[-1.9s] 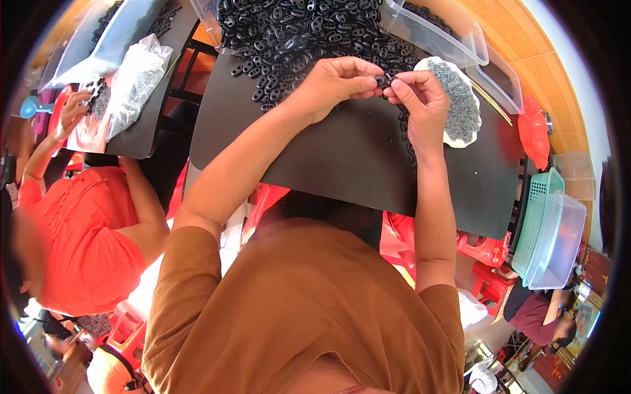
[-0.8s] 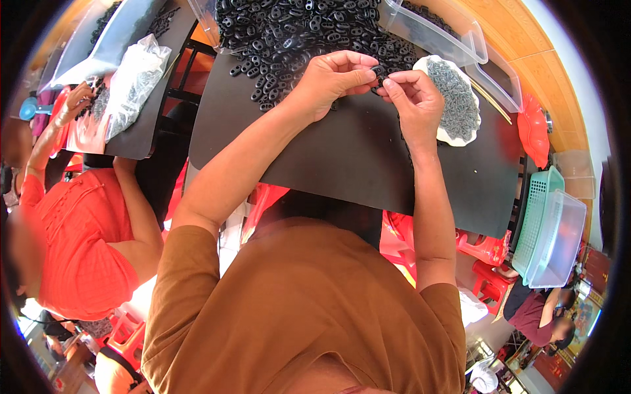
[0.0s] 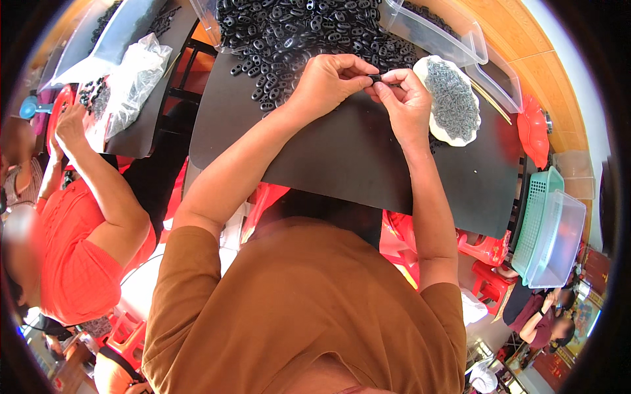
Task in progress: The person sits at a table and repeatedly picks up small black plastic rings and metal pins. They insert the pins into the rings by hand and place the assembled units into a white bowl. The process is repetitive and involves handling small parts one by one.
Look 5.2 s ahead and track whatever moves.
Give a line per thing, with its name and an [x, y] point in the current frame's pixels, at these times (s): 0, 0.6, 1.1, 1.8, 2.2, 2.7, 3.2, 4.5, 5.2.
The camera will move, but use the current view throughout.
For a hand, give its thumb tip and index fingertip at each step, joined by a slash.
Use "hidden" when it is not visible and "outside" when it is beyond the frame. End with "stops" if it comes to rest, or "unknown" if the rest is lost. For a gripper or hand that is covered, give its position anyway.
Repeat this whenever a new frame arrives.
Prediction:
black plastic oval ring assembly: [376, 79] [372, 95] [373, 95] [370, 95] [370, 98] hidden hidden hidden hidden
black plastic oval ring: hidden hidden hidden hidden hidden [333, 105] [333, 105] [377, 87] [383, 93]
left hand: [369, 81]/[374, 74] [363, 95]/[368, 87] [365, 95]/[370, 88] [363, 94]/[365, 90] [363, 94]/[365, 89] [347, 60]/[348, 53] [338, 89]/[338, 82] [373, 95]/[378, 86] [378, 94]/[381, 89]
right hand: [377, 85]/[381, 81] [370, 103]/[372, 92] [376, 100]/[376, 92] [373, 99]/[376, 92] [372, 100]/[376, 95] [407, 55]/[407, 53] [416, 73]/[417, 64] [440, 86]/[440, 84] [443, 86]/[441, 86]

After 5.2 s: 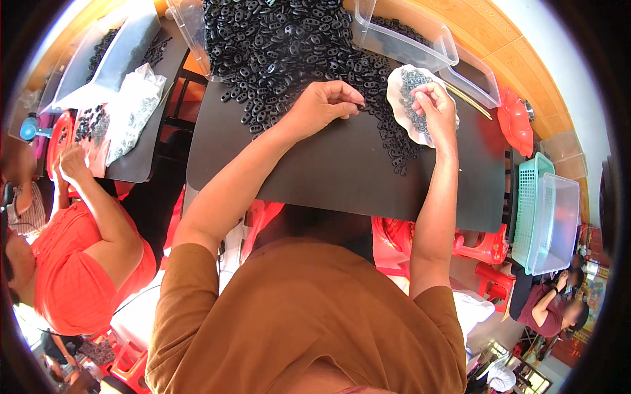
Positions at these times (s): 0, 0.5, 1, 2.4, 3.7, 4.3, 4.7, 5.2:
black plastic oval ring: [361, 106] [357, 99] [356, 98] [358, 102] [356, 102] [356, 101] [357, 103] [360, 93]
left hand: [357, 108]/[359, 103] [352, 101]/[354, 94] [351, 98]/[350, 89] [353, 99]/[354, 97] [352, 101]/[351, 100] [352, 102]/[351, 102] [353, 106]/[352, 105] [354, 89]/[353, 88]
right hand: [417, 93]/[416, 92] [390, 94]/[390, 91] [361, 96]/[363, 96] [364, 98]/[365, 96] [363, 104]/[361, 96] [363, 99]/[362, 98] [361, 102]/[364, 107] [364, 88]/[362, 90]

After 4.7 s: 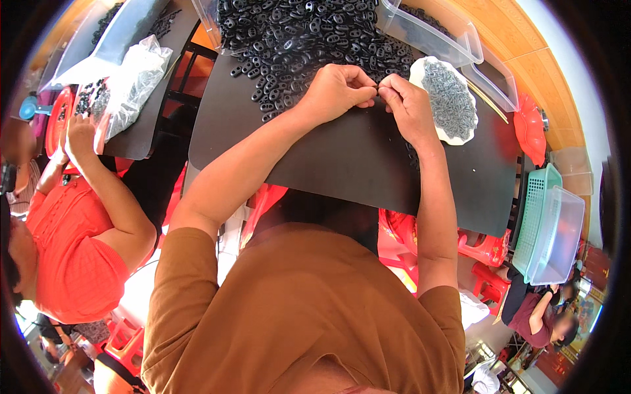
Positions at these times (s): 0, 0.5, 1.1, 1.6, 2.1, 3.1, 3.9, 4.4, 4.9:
black plastic oval ring: [378, 90] [382, 79] [400, 74] [399, 76] [374, 86] [374, 87] [368, 87] [367, 94] [367, 95]
black plastic oval ring: hidden hidden hidden hidden [365, 72] [373, 78] [369, 84] [367, 92] [367, 94]
left hand: [373, 91]/[372, 91] [376, 75]/[375, 73] [358, 73]/[365, 66] [369, 82]/[373, 74] [361, 75]/[363, 65] [367, 80]/[370, 73] [361, 85]/[362, 80] [359, 94]/[362, 88] [358, 95]/[361, 91]
right hand: [382, 89]/[384, 94] [387, 74]/[384, 77] [406, 72]/[406, 74] [403, 74]/[404, 71] [381, 84]/[379, 80] [377, 89]/[380, 81] [368, 92]/[374, 82] [368, 99]/[372, 89] [370, 102]/[374, 96]

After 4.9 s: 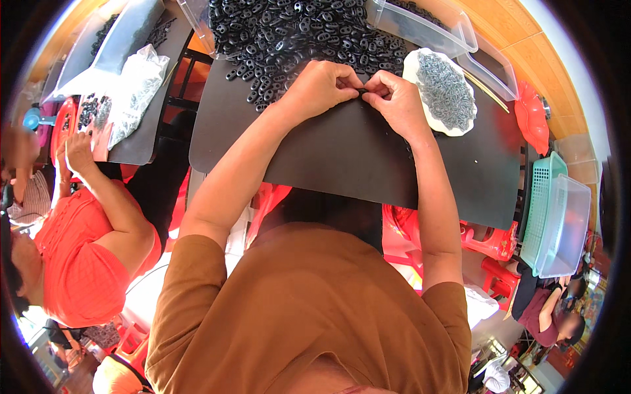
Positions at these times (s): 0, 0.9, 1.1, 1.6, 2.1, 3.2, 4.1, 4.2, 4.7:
black plastic oval ring: [362, 91] [360, 97] [360, 96] [360, 97] [429, 7] hidden hidden hidden hidden
black plastic oval ring: [362, 90] [360, 96] [360, 95] [360, 96] [429, 7] hidden hidden hidden hidden
left hand: [353, 92]/[356, 87] [353, 98]/[354, 92] [353, 98]/[354, 92] [353, 97]/[354, 91] [349, 81]/[355, 72] [312, 95]/[288, 56] [307, 117]/[309, 102] [308, 114]/[309, 102] [314, 113]/[314, 105]
right hand: [365, 98]/[369, 92] [363, 103]/[371, 97] [363, 103]/[371, 97] [362, 102]/[369, 97] [435, 14]/[435, 7] [431, 73]/[431, 63] [431, 81]/[433, 80] [435, 77]/[438, 77] [426, 74]/[426, 68]

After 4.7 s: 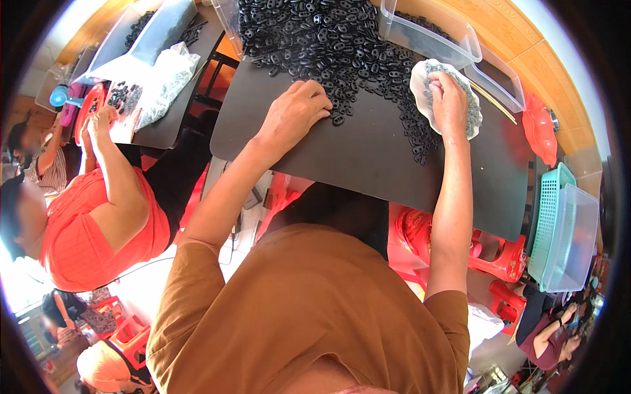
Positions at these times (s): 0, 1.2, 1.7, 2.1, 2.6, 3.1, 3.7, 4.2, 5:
black plastic oval ring: hidden [375, 75] [383, 82] [385, 87] [385, 83] [385, 87] stops
left hand: [327, 113]/[328, 106] [370, 75]/[374, 71] [379, 78]/[378, 73] [383, 88]/[385, 85] [380, 84]/[380, 84] stops
right hand: [433, 84]/[433, 77] [385, 82]/[388, 74] [385, 86]/[386, 80] [386, 86]/[387, 81] [399, 80]/[400, 78] [390, 87]/[392, 85] stops

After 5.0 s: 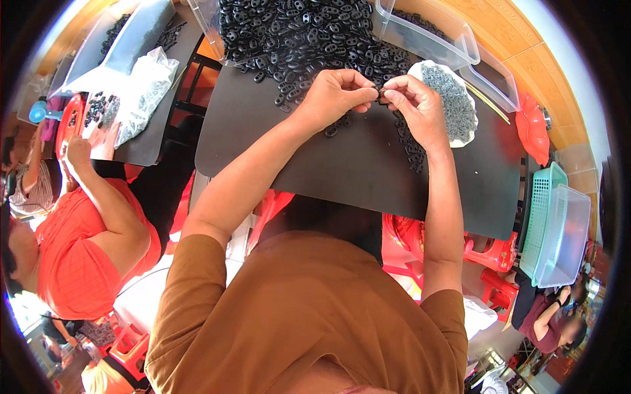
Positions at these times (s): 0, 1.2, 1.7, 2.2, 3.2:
left hand: [374, 93]/[372, 93] [362, 88]/[362, 83] [330, 99]/[335, 90] [331, 116]/[335, 109] [361, 85]/[361, 83]
right hand: [387, 93]/[386, 89] [386, 83]/[386, 83] [384, 87]/[382, 84] [378, 90]/[375, 84] [376, 92]/[374, 83]

